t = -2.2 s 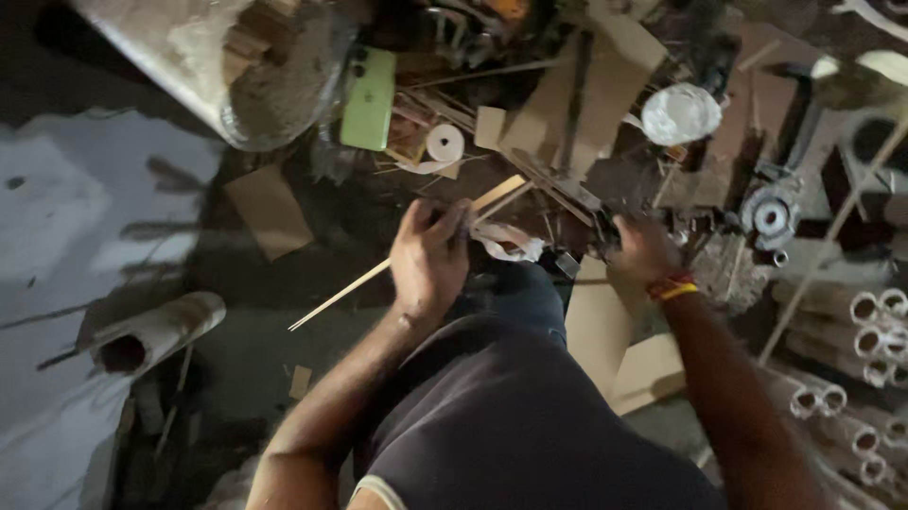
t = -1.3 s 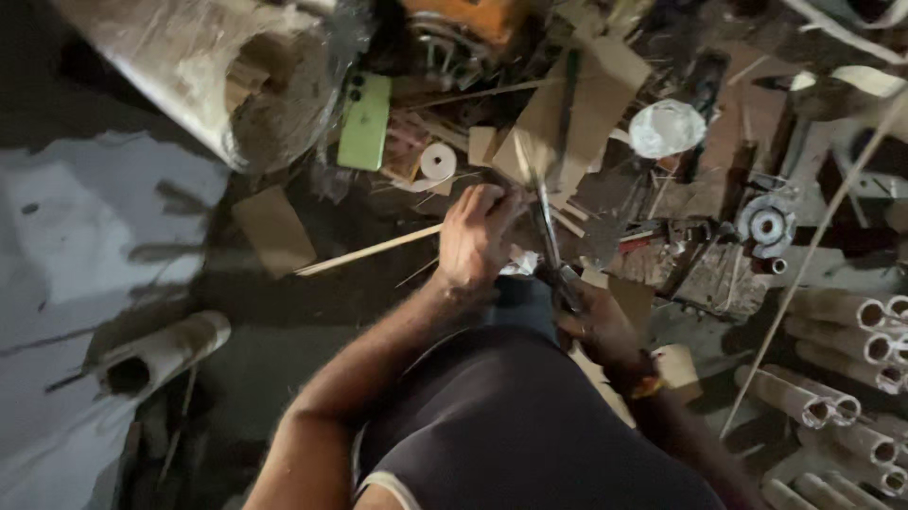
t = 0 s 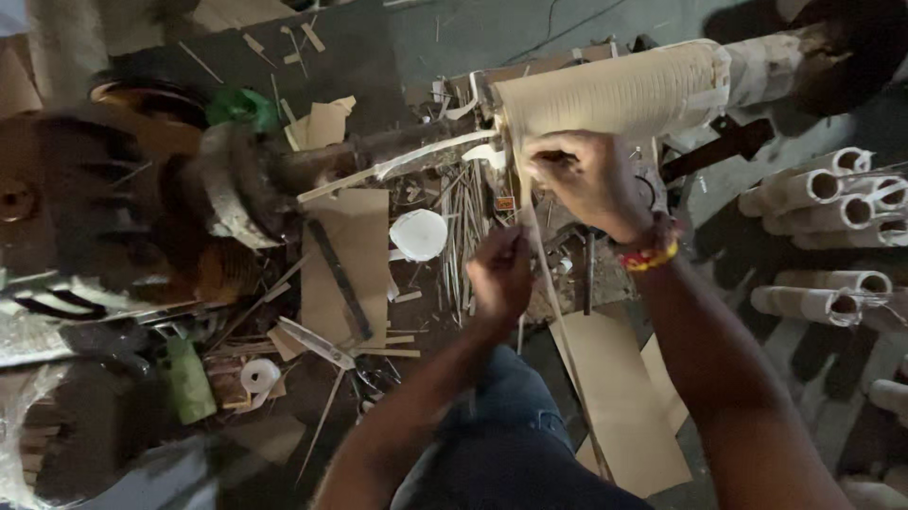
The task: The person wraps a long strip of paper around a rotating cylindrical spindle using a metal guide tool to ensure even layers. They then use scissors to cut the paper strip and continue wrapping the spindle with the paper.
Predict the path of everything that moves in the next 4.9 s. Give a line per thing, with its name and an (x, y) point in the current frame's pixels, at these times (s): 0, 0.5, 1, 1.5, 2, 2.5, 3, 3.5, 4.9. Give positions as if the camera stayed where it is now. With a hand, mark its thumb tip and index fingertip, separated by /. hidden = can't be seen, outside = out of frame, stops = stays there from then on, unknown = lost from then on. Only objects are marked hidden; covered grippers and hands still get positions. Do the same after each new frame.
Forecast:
short tan paper strip: (522, 248) (522, 222) (516, 207) (510, 136) (480, 52) (481, 62) (498, 92) (504, 93) (514, 120)
left hand: (524, 238)/(528, 235) (519, 214)/(517, 211) (516, 218)/(495, 221) (467, 149)/(465, 146) (480, 66)/(475, 41) (459, 80)/(460, 81) (489, 59)/(473, 21) (495, 99)/(490, 82) (520, 193)/(480, 158)
right hand: (526, 159)/(525, 149) (517, 140)/(515, 130) (519, 135)/(519, 125) (506, 133)/(509, 69) (501, 139)/(491, 77) (504, 135)/(489, 81) (508, 130)/(488, 71) (508, 127)/(496, 71) (509, 129)/(506, 79)

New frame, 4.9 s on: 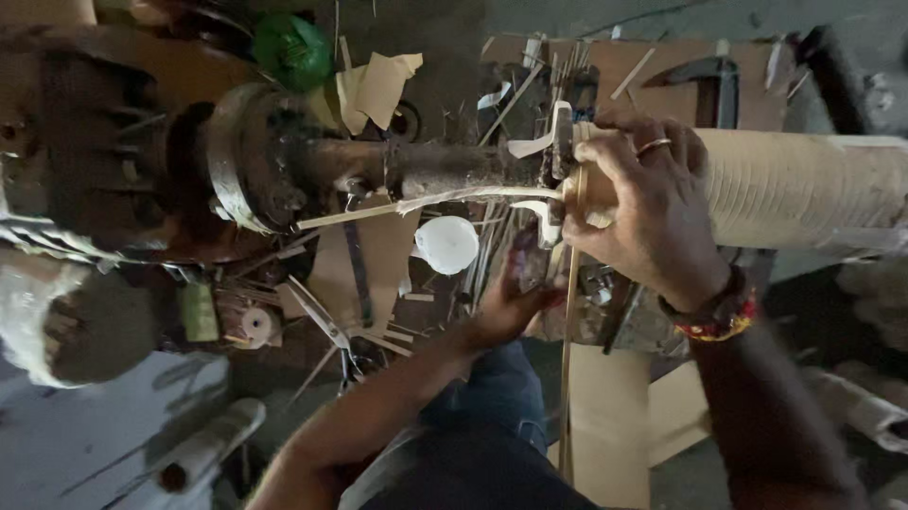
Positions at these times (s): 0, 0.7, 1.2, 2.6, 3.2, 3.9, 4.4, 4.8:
large black-handled scissors: (340, 340) (340, 340) (340, 340) (263, 461) (331, 386) (303, 333) stops
short tan paper strip: (579, 205) (301, 338) (101, 404) (119, 492) (129, 476) (156, 447) (213, 462) (229, 437)
left hand: (557, 281)/(522, 222) (406, 416)/(413, 406) (117, 441)/(131, 425) (123, 498)/(115, 487) (136, 480)/(128, 469) (143, 439)/(131, 427) (218, 461)/(217, 447) (229, 449)/(232, 434)
right hand: (569, 209)/(588, 151) (459, 437)/(452, 426) (243, 472)/(239, 458) outside/(278, 489) (318, 438)/(345, 424) (242, 464)/(244, 453) (394, 279)/(413, 228) (427, 244)/(433, 218)

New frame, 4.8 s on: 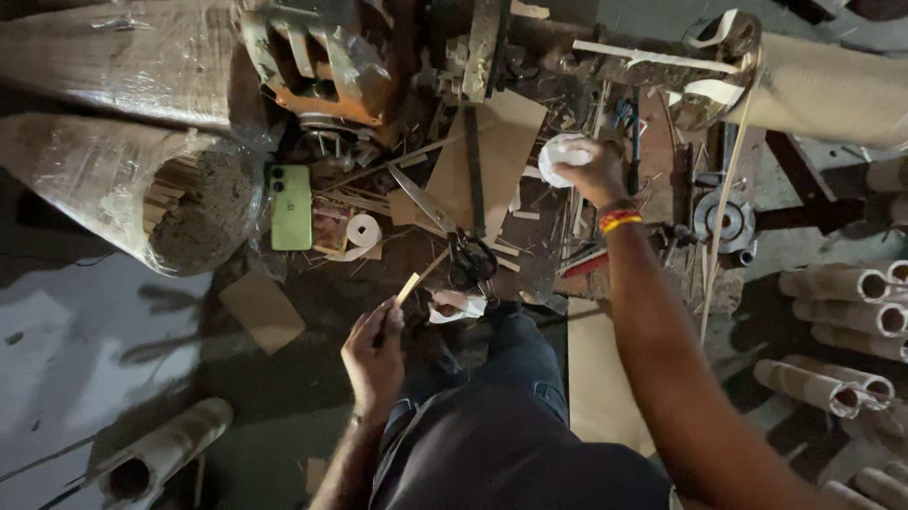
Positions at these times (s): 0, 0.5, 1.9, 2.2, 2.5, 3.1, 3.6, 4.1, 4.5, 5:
short tan paper strip: (393, 303) (478, 300) (516, 509) (419, 476) (467, 468) (542, 403) (488, 449) (531, 491) outside outside
length of white cloth tape: hidden hidden hidden hidden hidden (435, 296) (420, 358) (459, 467) (436, 483) outside
left hand: (395, 313)/(392, 302) (473, 315)/(479, 300) outside outside/(543, 504) (499, 449)/(495, 446) (429, 318)/(418, 289) (465, 404)/(466, 390) outside outside outside
right hand: (557, 168)/(566, 146) (520, 293)/(539, 260) outside/(634, 509) (577, 483)/(572, 481) (531, 454)/(527, 453) (567, 385)/(558, 383) (483, 405)/(474, 394) (571, 423)/(561, 410) (594, 479)/(583, 455) outside

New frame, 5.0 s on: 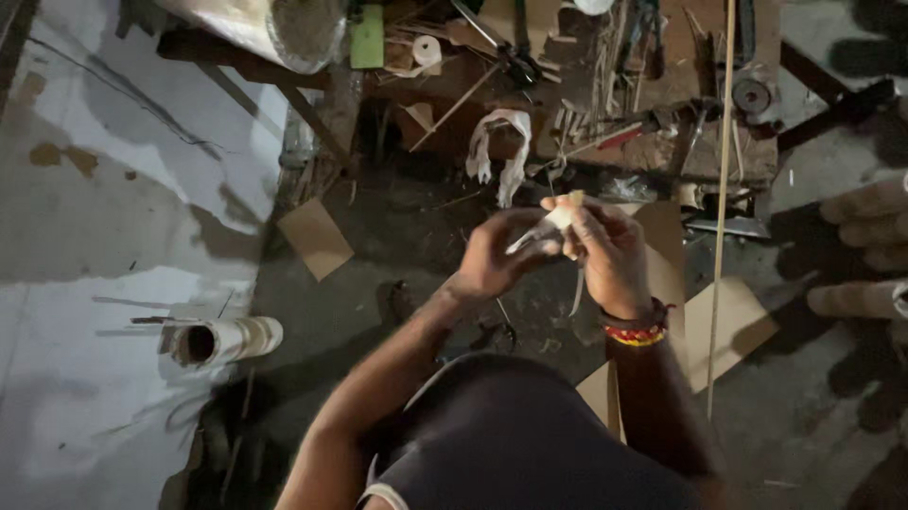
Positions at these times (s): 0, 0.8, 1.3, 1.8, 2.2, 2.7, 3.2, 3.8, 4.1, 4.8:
short tan paper strip: (580, 272) (586, 267) (532, 270) (561, 311) (573, 317) (558, 304) (568, 309) (547, 238) (511, 308) (612, 251)
length of white cloth tape: (539, 232) (538, 254) (503, 257) (523, 249) (540, 254) (529, 275) (532, 267) (531, 231) (546, 218) (601, 299)
left hand: (543, 254)/(538, 225) (496, 308)/(492, 308) (488, 246)/(500, 245) (513, 263)/(511, 251) (520, 267)/(528, 249) (522, 270)/(533, 259) (533, 270)/(532, 252) (543, 205)/(522, 192) (552, 212)/(544, 215) (626, 246)/(616, 245)
right hand: (583, 211)/(563, 202) (601, 211)/(586, 197) (528, 262)/(521, 248) (564, 253)/(548, 237) (567, 263)/(562, 248) (555, 278)/(530, 282) (565, 263)/(542, 279) (561, 213)/(553, 221) (556, 229)/(543, 222) (621, 252)/(628, 241)

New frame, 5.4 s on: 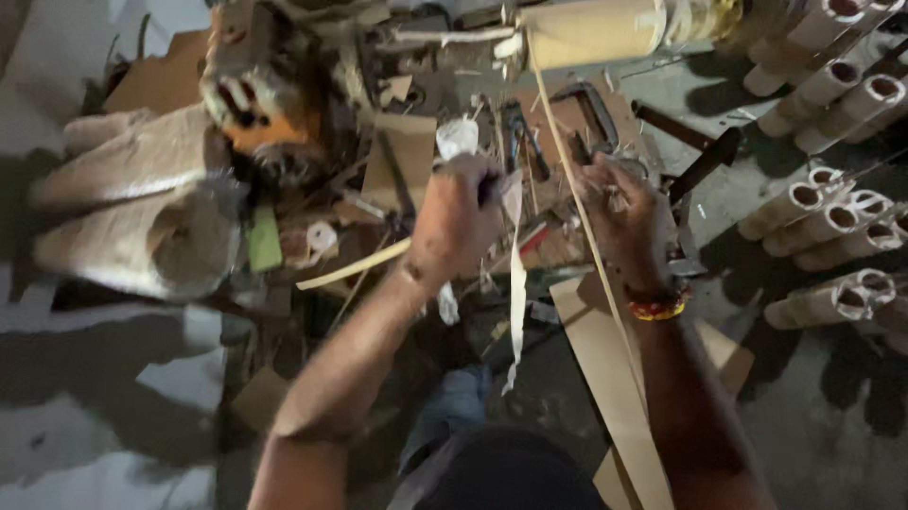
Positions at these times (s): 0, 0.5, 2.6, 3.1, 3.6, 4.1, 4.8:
short tan paper strip: (390, 255) (450, 170) (569, 151) (588, 122) stops
length of white cloth tape: (516, 283) (503, 192) (391, 148) (479, 109) (479, 109) (476, 103) (684, 72)
left hand: (493, 187)/(494, 181) (530, 131)/(526, 129) (559, 89)/(555, 91) (570, 76)/(553, 84) (578, 70)/(560, 77) (578, 67)/(562, 68) (576, 77)/(571, 82)
right hand: (585, 186)/(594, 161) (574, 109)/(569, 98) outside (582, 78)/(571, 68) (569, 84)/(560, 75) (575, 79)/(570, 77) (696, 88)/(694, 98)

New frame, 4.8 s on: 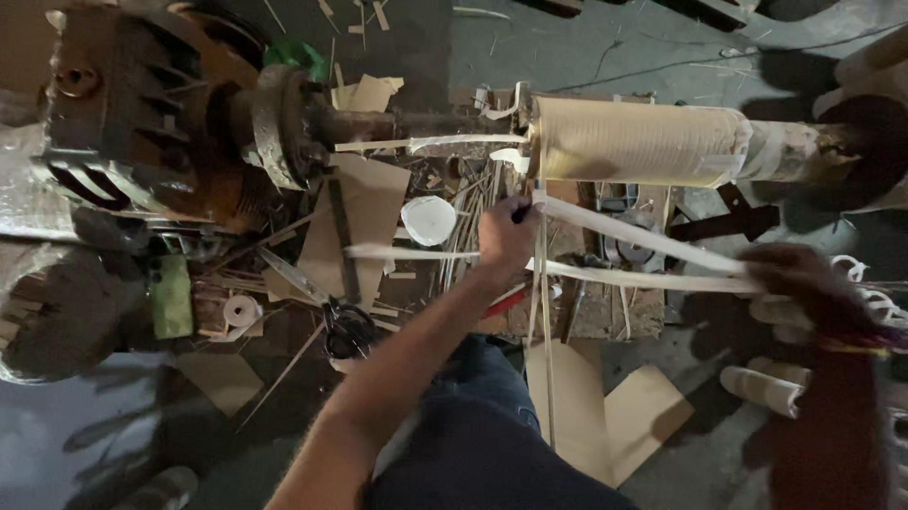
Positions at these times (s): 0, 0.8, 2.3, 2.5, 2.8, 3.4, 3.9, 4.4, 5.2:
short tan paper strip: (536, 276) (537, 286) (533, 285) (533, 281) (533, 281) (534, 285) (535, 275) (529, 256) (530, 253)
length of white cloth tape: (695, 256) (568, 238) (579, 242) (544, 207) (540, 204) (539, 205) (540, 202) (535, 171) (536, 158)
left hand: (539, 209)/(533, 207) (532, 219)/(527, 212) (533, 223)/(531, 209) (534, 223)/(533, 211) (536, 242)/(534, 235) (540, 234)/(537, 238) (535, 242)/(537, 237) (529, 207)/(532, 206) (530, 193)/(529, 191)
right hand: (706, 277)/(702, 277) (551, 199)/(538, 202) (554, 197)/(542, 203) (548, 202)/(543, 211) (549, 202)/(548, 201) (550, 205)/(549, 203) (547, 201)/(542, 207) (548, 168)/(547, 179) (544, 148)/(548, 153)

